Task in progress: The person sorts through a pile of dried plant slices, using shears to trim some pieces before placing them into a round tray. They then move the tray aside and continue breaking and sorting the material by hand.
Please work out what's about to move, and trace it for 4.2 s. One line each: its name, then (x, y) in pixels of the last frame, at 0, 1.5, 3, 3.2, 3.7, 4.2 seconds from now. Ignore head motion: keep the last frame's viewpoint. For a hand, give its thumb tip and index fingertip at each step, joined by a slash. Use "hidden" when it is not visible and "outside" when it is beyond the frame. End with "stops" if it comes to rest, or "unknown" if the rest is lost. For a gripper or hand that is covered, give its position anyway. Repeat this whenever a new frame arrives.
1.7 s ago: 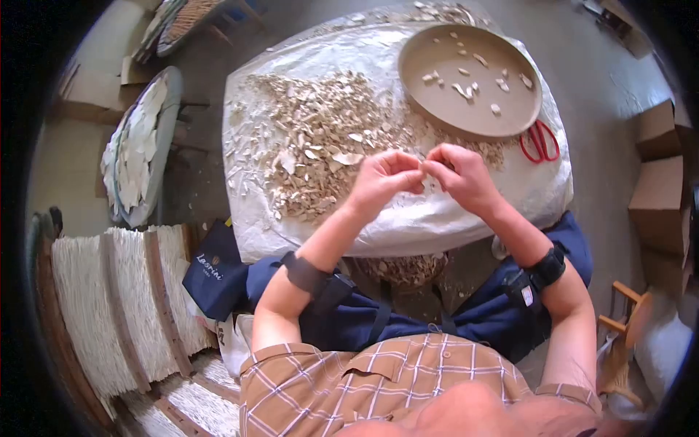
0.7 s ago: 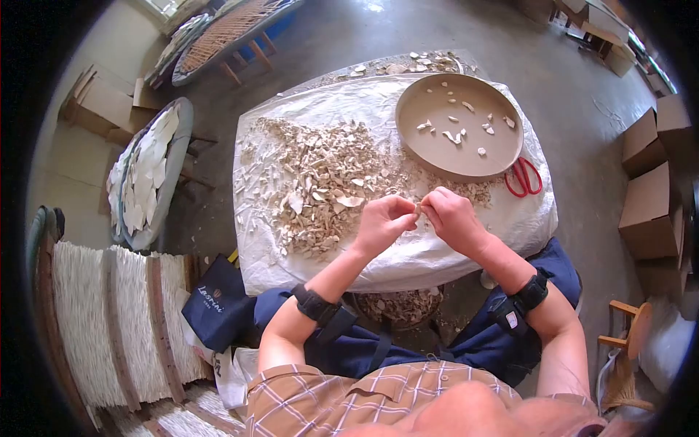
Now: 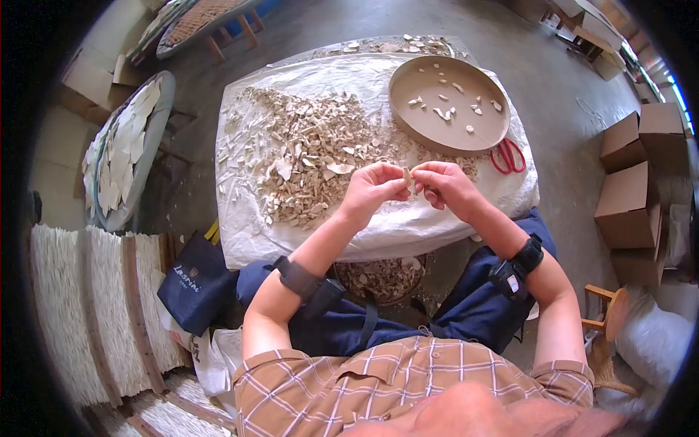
small pale dried plant slice: (408, 178) (409, 178) (410, 176) (411, 176) (422, 171) (411, 169)
right hand: (418, 176)/(411, 176) (417, 174)/(413, 175) (419, 176)/(419, 176) (419, 178)/(419, 179) (427, 169)/(425, 172) (426, 170)/(424, 166)

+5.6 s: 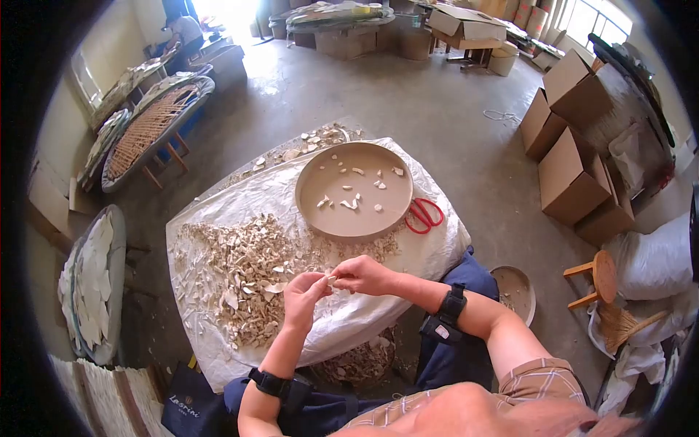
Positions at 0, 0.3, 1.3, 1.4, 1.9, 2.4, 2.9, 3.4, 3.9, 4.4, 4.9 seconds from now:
small pale dried plant slice: (331, 279) (340, 253) (377, 158) stops
small pale dried plant slice: hidden hidden hidden hidden hidden hidden hidden (300, 265) (317, 281) (318, 285) (323, 288)
left hand: (323, 278)/(325, 277) (308, 271)/(311, 267) (300, 298)/(300, 290) (300, 297)/(299, 290) (298, 289)/(297, 283) (295, 287)/(296, 271) (297, 277)/(299, 272) (298, 271)/(298, 265) (314, 288)/(313, 282) (313, 288)/(316, 282) (320, 291)/(322, 285)
right hand: (336, 285)/(334, 282) (354, 225)/(346, 230) (355, 245)/(345, 239) (352, 244)/(342, 238) (353, 243)/(342, 240) (351, 242)/(342, 241) (351, 243)/(342, 241) (346, 249)/(338, 246) (323, 283)/(322, 284) (322, 287)/(324, 288) (325, 285)/(325, 289)

